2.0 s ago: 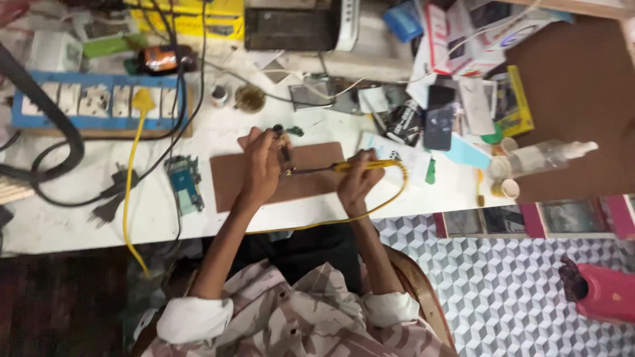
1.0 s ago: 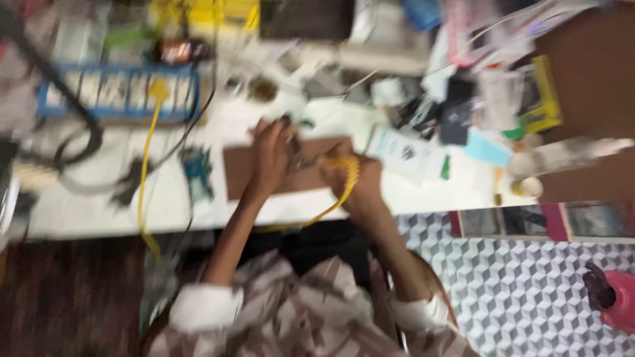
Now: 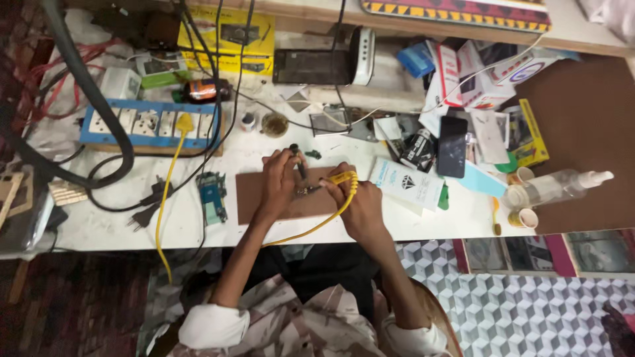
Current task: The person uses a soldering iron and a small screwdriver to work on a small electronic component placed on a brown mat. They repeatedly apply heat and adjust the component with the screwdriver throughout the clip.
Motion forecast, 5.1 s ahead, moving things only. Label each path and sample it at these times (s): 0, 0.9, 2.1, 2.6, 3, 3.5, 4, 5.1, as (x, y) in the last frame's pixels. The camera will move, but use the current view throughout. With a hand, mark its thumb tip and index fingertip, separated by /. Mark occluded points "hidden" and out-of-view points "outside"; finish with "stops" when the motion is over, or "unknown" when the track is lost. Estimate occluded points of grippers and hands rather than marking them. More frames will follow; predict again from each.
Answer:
yellow soldering iron: (331, 181) (331, 184) (310, 137) (366, 155) (394, 152) (363, 172) (364, 183) (367, 197)
small black and green screwdriver: (300, 167) (294, 166) (295, 165) (295, 164) (302, 146) (294, 169) (285, 162) (301, 166)
left hand: (292, 156)/(300, 162) (287, 154)/(293, 160) (291, 156)/(297, 159) (290, 155)/(298, 157) (294, 137)/(304, 136) (291, 159)/(300, 161) (276, 150)/(286, 150) (292, 157)/(303, 165)
right hand: (322, 181)/(332, 174) (327, 177)/(334, 182) (316, 142)/(311, 133) (386, 159)/(379, 155) (400, 172)/(415, 159) (386, 176)/(372, 172) (392, 188)/(374, 184) (397, 192)/(383, 196)

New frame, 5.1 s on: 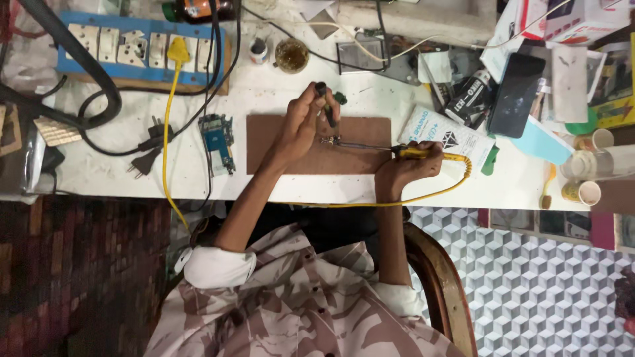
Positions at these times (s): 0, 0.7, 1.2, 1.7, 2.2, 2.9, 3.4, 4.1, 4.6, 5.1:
yellow soldering iron: (404, 151) (405, 151) (401, 157) (406, 152) (406, 149) (392, 140) (369, 150) (423, 101) (349, 69) (345, 71)
small black and green screwdriver: (327, 109) (334, 113) (335, 120) (330, 119) (333, 115) (334, 110) (332, 115) (329, 104) (283, 106) (285, 108)
left hand: (318, 96)/(331, 106) (326, 100)/(336, 113) (329, 103)/(339, 116) (325, 103)/(339, 109) (328, 101)/(336, 114) (329, 92)/(340, 104) (326, 100)/(337, 107) (320, 87)/(333, 90) (265, 93)/(281, 96) (261, 94)/(276, 96)
right hand: (442, 149)/(423, 152) (416, 148)/(419, 146) (435, 149)/(412, 155) (442, 144)/(425, 148) (448, 145)/(425, 149) (410, 127)/(395, 138) (359, 139)/(361, 148) (441, 114)/(435, 104) (356, 76)/(352, 66) (350, 83)/(343, 70)

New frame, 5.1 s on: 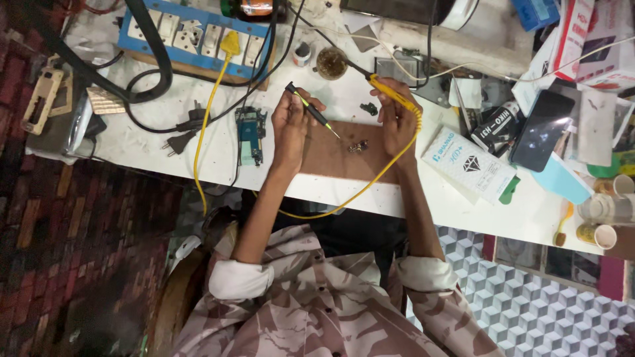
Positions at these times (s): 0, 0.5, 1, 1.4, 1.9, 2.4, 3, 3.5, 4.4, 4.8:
yellow soldering iron: (378, 83) (440, 132) (437, 133) (428, 139) (435, 149) (439, 152) (433, 153) (430, 151) (427, 157) (430, 157)
small black and green screwdriver: (315, 112) (337, 119) (333, 111) (334, 115) (353, 105) (362, 113) (355, 110) (361, 109) (360, 116) (357, 123)
left hand: (294, 96)/(308, 99) (323, 101)/(336, 101) (319, 99)/(333, 97) (328, 103)/(336, 105) (347, 90)/(355, 97) (356, 99)/(365, 105) (348, 96)/(362, 100) (349, 101)/(364, 101) (351, 102)/(362, 108) (353, 101)/(366, 108)
right hand: (382, 95)/(376, 82) (467, 142)/(455, 126) (472, 147)/(452, 131) (459, 149)/(443, 139) (472, 162)/(448, 148) (475, 164)/(452, 146) (469, 165)/(448, 153) (462, 161)/(437, 151) (464, 165)/(439, 157) (465, 160)/(445, 151)

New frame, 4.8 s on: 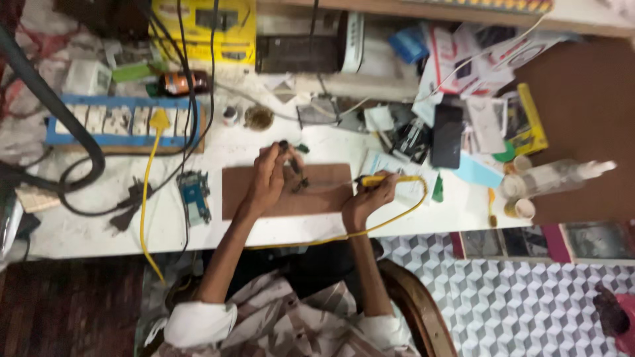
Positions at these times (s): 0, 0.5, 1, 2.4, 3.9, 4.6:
yellow soldering iron: (369, 180) (367, 172) (366, 174) (345, 197) (347, 179) (342, 166)
right hand: (398, 177)/(380, 172) (397, 170)/(379, 170) (396, 170)/(377, 173) (344, 199)/(348, 194) (353, 172)/(349, 178) (337, 160)/(338, 165)

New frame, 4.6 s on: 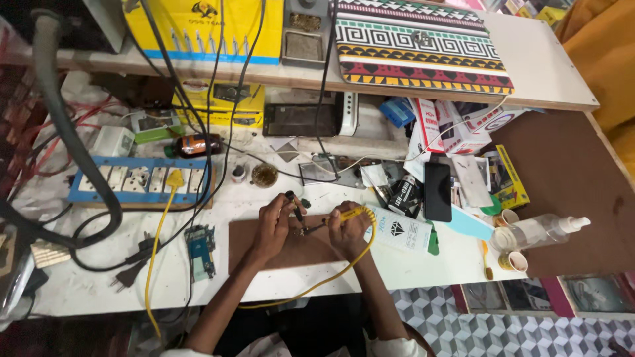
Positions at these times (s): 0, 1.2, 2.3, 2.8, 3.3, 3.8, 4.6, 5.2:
yellow soldering iron: (339, 218) (334, 222) (331, 227) (337, 224) (354, 214) (349, 195) (308, 184) (305, 190)
small black and green screwdriver: (297, 211) (296, 209) (297, 212) (295, 206) (281, 201) (267, 199) (266, 197) (300, 215)
left hand: (290, 205)/(298, 208) (289, 201)/(299, 207) (291, 200)/(297, 204) (286, 197)/(294, 203) (274, 192)/(279, 190) (255, 194)/(261, 191) (254, 192)/(260, 189) (298, 210)/(298, 209)
right hand: (335, 213)/(336, 218) (329, 221)/(332, 220) (324, 221)/(331, 228) (332, 222)/(338, 233) (362, 220)/(360, 215) (354, 199)/(355, 195) (313, 193)/(308, 184) (310, 196)/(305, 184)

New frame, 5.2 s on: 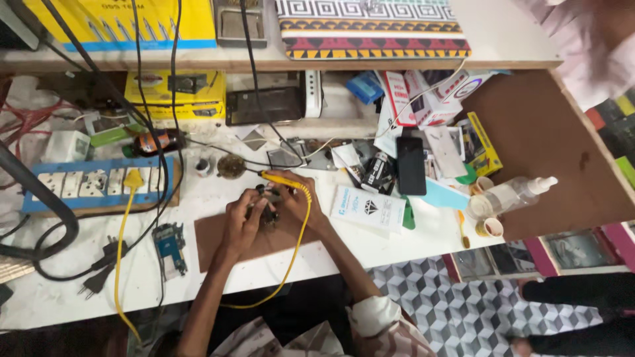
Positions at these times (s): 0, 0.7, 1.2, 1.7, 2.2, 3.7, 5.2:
yellow soldering iron: (270, 177) (272, 175) (270, 177) (344, 194) (343, 198) (314, 203) (291, 239)
small black and green screwdriver: (268, 202) (259, 199) (251, 202) (248, 184) (255, 189) (263, 192) (260, 196)
left hand: (264, 198)/(265, 197) (254, 195)/(258, 193) (245, 192)/(251, 188) (234, 185)/(239, 177) (247, 181)/(254, 180) (256, 187)/(260, 188) (255, 191)/(259, 188)
right hand: (275, 182)/(269, 170) (281, 183)/(271, 172) (278, 185)/(272, 174) (361, 192)/(354, 191) (360, 192)/(351, 195) (314, 198)/(318, 198) (288, 244)/(303, 230)

